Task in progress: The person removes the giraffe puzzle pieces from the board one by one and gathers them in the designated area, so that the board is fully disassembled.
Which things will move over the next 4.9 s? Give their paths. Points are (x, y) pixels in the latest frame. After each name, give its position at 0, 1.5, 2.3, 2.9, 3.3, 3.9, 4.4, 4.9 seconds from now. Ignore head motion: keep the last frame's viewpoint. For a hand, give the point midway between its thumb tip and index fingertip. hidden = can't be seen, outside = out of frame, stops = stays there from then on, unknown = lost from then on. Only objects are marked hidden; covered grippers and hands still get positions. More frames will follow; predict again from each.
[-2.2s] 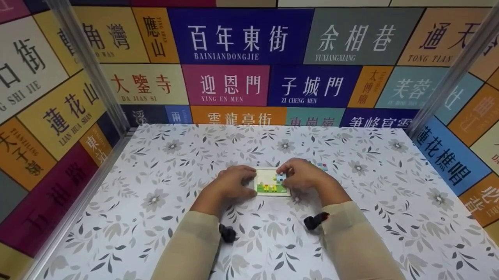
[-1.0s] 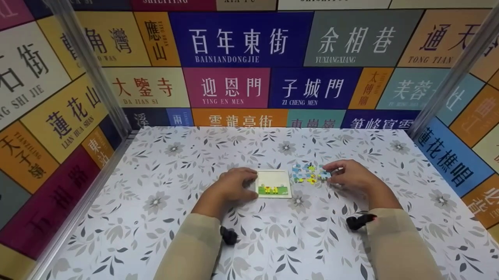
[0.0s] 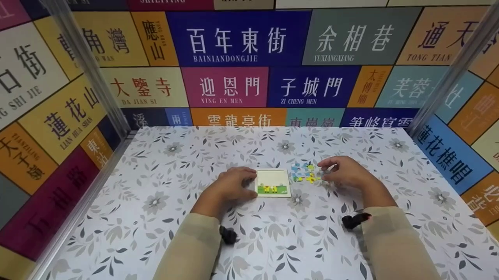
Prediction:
green corner puzzle piece with yellow patch: (262, 189) (262, 189) (263, 189) (263, 189) (263, 188) (288, 184) (300, 186) (300, 189)
right hand: (324, 169) (270, 184) (270, 187) (270, 185) (270, 185) (295, 180) (308, 184) (306, 185)

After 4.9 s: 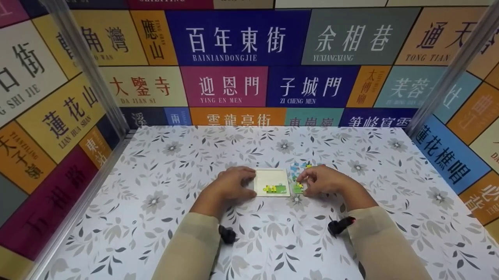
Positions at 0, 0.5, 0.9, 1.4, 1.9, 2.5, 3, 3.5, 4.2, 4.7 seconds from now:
yellow and green giraffe legs puzzle piece: (271, 189) (271, 189) (271, 189) (271, 189) (270, 188) (270, 189) (270, 189) (273, 184) (309, 180) (311, 185)
right hand: (305, 184) (294, 181) (276, 176) (272, 181) (275, 187) (276, 188) (276, 187) (277, 181) (314, 175) (316, 181)

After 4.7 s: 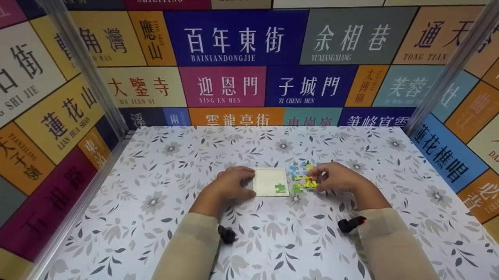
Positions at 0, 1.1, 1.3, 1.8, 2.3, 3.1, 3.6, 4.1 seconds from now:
green corner puzzle piece: (281, 188) (281, 188) (281, 188) (281, 188) (281, 189) (281, 188) (300, 182) (327, 184)
right hand: (315, 180) (297, 179) (289, 178) (285, 182) (286, 186) (286, 185) (306, 179) (332, 181)

